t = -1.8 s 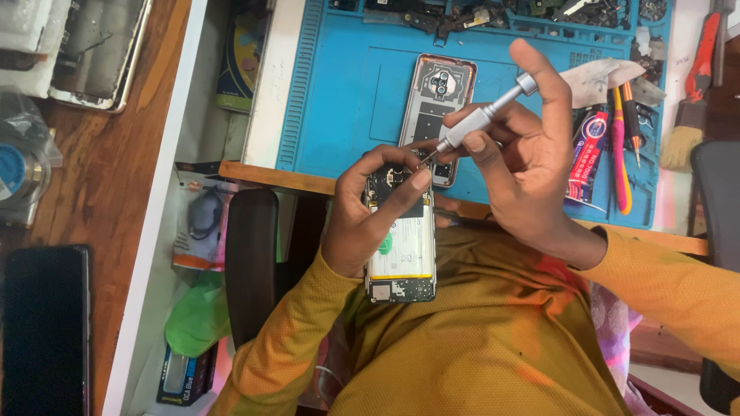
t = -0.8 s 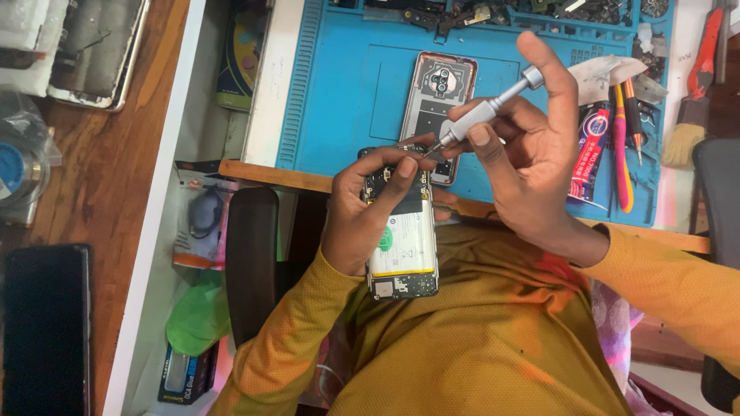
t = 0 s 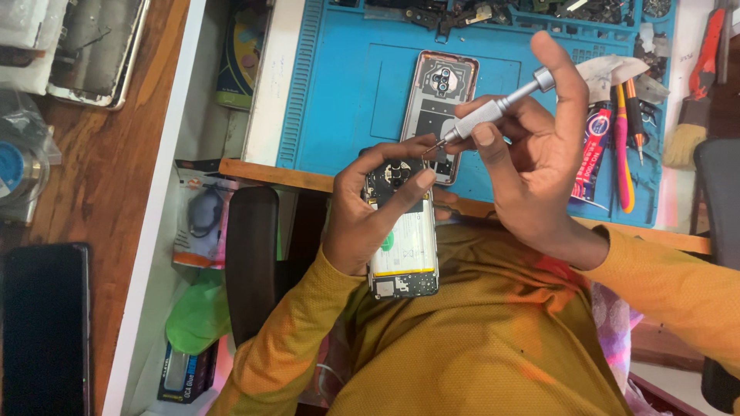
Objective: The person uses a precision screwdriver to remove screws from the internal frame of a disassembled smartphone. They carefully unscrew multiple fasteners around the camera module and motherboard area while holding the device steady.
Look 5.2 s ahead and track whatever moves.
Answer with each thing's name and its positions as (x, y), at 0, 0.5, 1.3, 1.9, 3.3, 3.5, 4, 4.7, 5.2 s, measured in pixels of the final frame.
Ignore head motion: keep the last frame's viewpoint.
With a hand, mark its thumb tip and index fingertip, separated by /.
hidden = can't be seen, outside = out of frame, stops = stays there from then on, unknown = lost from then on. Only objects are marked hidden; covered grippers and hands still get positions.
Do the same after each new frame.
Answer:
silver precision screwdriver: (491, 111) (490, 114) (494, 110) (499, 104) (483, 121) (471, 131) (449, 135) stops
left hand: (426, 179)/(429, 156) (421, 173)/(426, 164) (424, 177)/(423, 142) (426, 183)/(419, 122) (425, 179)/(419, 132) (421, 180)/(418, 133) (421, 182)/(416, 136) (425, 189)/(416, 136) (429, 195)/(416, 137)
right hand: (480, 129)/(547, 44) (480, 133)/(543, 44) (485, 130)/(550, 47) (483, 120)/(551, 41) (461, 140)/(521, 60) (452, 151)/(497, 87) (450, 146)/(449, 100) (454, 144)/(448, 103) (436, 145)/(442, 93)

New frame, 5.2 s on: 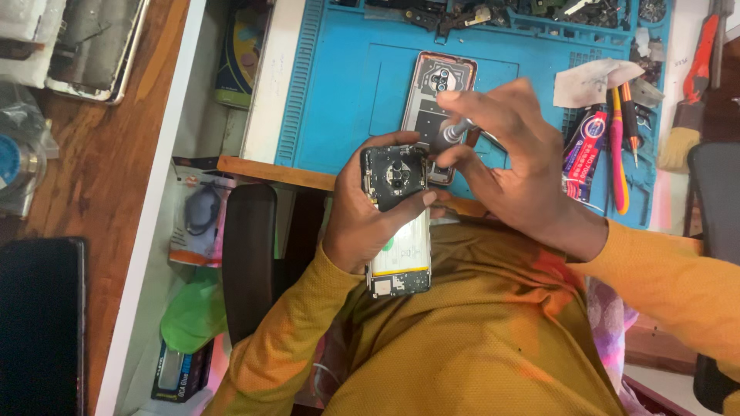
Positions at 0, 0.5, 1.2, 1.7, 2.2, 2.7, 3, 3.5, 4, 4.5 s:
silver precision screwdriver: (449, 133) (452, 128) (467, 121) (455, 143) (443, 156) (431, 169) (431, 163) (426, 160) (418, 165) (420, 156)
left hand: (431, 195)/(419, 138) (433, 211)/(414, 136) (434, 206)/(416, 135) (436, 206)/(414, 136) (432, 206)/(414, 140) (433, 205)/(416, 138) (430, 202)/(415, 141) (428, 203)/(415, 143) (427, 200)/(407, 142) (424, 201)/(405, 145)
right hand: (440, 146)/(448, 94) (442, 144)/(449, 94) (449, 142)/(492, 67) (443, 157)/(484, 89) (439, 181)/(424, 169) (449, 170)/(425, 153) (430, 183)/(428, 138) (437, 168)/(420, 139) (420, 174)/(409, 152) (430, 159)/(412, 134)

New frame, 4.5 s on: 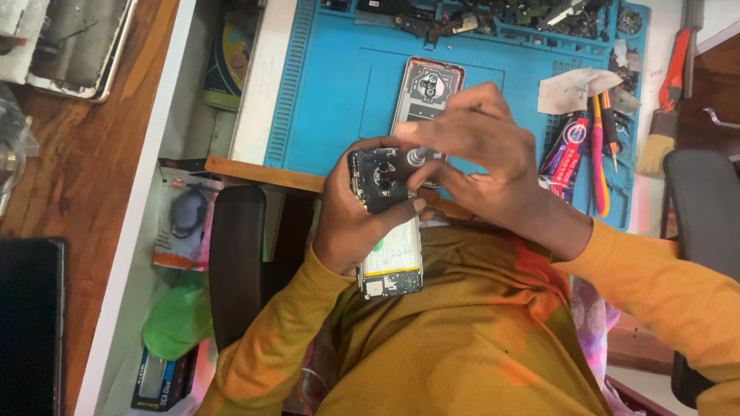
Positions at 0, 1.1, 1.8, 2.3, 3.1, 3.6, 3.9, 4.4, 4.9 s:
opened smartphone with exposed battery: (387, 222) (391, 220) (388, 224) (386, 227) (389, 229) (389, 228) (389, 228) (389, 228) (334, 194)
silver precision screwdriver: (415, 157) (455, 109) (414, 138) (409, 123) (411, 117) (405, 120) (408, 118) (402, 139) (461, 87)
left hand: (418, 202)/(400, 147) (425, 204)/(411, 139) (422, 210)/(409, 148) (420, 207)/(408, 153) (422, 208)/(413, 162) (421, 208)/(414, 157) (420, 208)/(411, 158) (423, 211)/(408, 166) (343, 158)/(329, 95)
right hand: (424, 161)/(408, 136) (441, 126)/(493, 60) (409, 152)/(415, 104) (421, 133)/(402, 98) (408, 153)/(403, 92) (421, 134)/(398, 83) (401, 138)/(403, 86) (417, 143)/(390, 111) (452, 97)/(484, 34)

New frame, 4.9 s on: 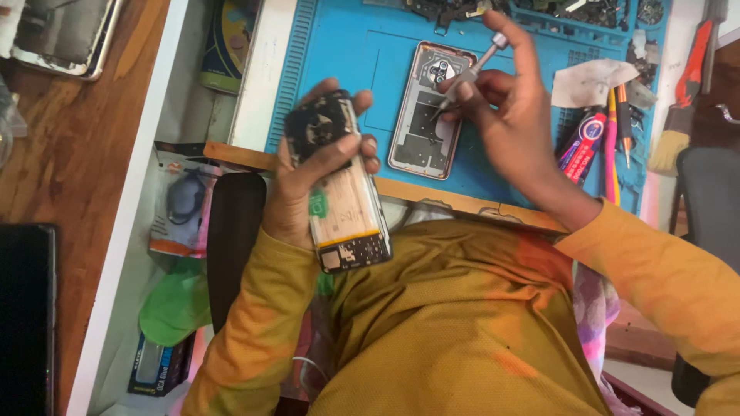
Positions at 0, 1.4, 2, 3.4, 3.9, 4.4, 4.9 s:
opened smartphone with exposed battery: (338, 185) (377, 209) (375, 205) (379, 208) (378, 201) (404, 183) (418, 158)
silver precision screwdriver: (468, 77) (502, 60) (471, 112) (477, 125) (479, 161) (486, 184) (518, 163)
left hand: (348, 148)/(334, 83) (401, 158)/(405, 140) (399, 165)/(406, 159) (398, 160)/(414, 151) (374, 141)/(377, 90) (383, 119)/(395, 92) (401, 115)/(455, 92)
right hand: (459, 88)/(494, 24) (497, 76)/(546, 7) (463, 133)/(521, 43) (463, 144)/(535, 64) (469, 178)/(530, 90) (483, 202)/(525, 131) (519, 177)/(566, 113)

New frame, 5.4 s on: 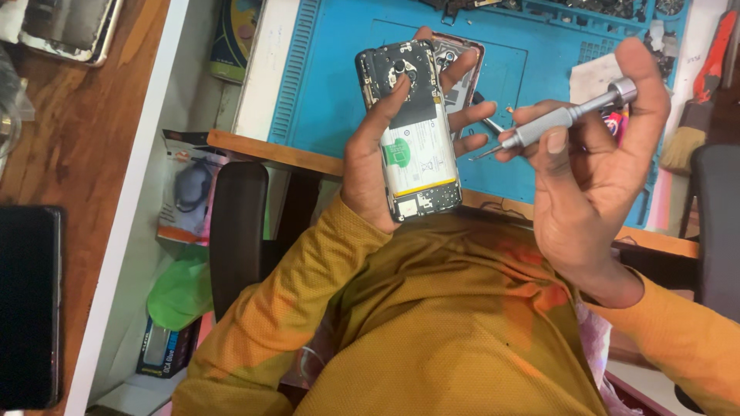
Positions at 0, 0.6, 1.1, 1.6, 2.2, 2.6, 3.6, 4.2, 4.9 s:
opened smartphone with exposed battery: (409, 131) (411, 133) (411, 135) (411, 131) (411, 133) (394, 123) (403, 127) (400, 130) (460, 178)
silver precision screwdriver: (558, 120) (525, 130) (525, 126) (514, 131) (514, 141) (509, 137) (496, 151) (485, 159) (608, 95)
left hand: (394, 82)/(424, 38) (398, 85)/(434, 49) (394, 84)/(443, 76) (381, 79)/(427, 47) (391, 91)/(464, 110) (386, 76)/(438, 97) (407, 89)/(443, 93) (408, 92)/(451, 109) (420, 101)/(502, 103)
right hand: (552, 137)/(628, 65) (521, 142)/(579, 69) (531, 132)/(560, 68) (527, 128)/(528, 67) (530, 140)/(528, 73) (522, 134)/(520, 70) (496, 166)/(483, 79) (492, 155)/(468, 92) (582, 128)/(678, 57)

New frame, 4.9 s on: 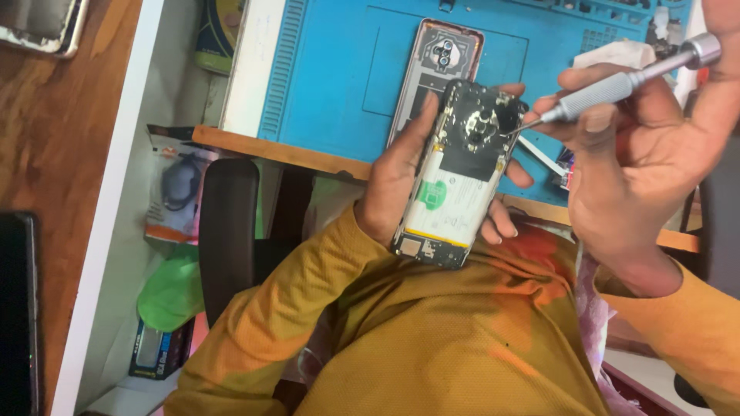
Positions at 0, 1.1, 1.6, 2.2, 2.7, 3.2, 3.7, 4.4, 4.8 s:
opened smartphone with exposed battery: (460, 174) (475, 188) (475, 190) (474, 191) (473, 191) (472, 188) (447, 156) (435, 150) (431, 148)
silver precision screwdriver: (619, 87) (588, 102) (597, 95) (577, 96) (578, 94) (588, 94) (530, 164) (514, 165) (512, 173)
left hand: (418, 93)/(506, 95) (456, 113)/(528, 155) (454, 115)/(533, 150) (454, 117)/(532, 152) (453, 118)/(531, 153) (450, 113)/(531, 144) (402, 91)/(479, 102) (387, 87)/(464, 93) (382, 86)/(463, 93)
right hand: (590, 122)/(695, 47) (552, 123)/(684, 45) (563, 115)/(690, 33) (551, 113)/(658, 28) (550, 112)/(657, 30) (563, 112)/(673, 30) (521, 187)/(592, 79) (503, 187)/(556, 88) (503, 191)/(538, 101)

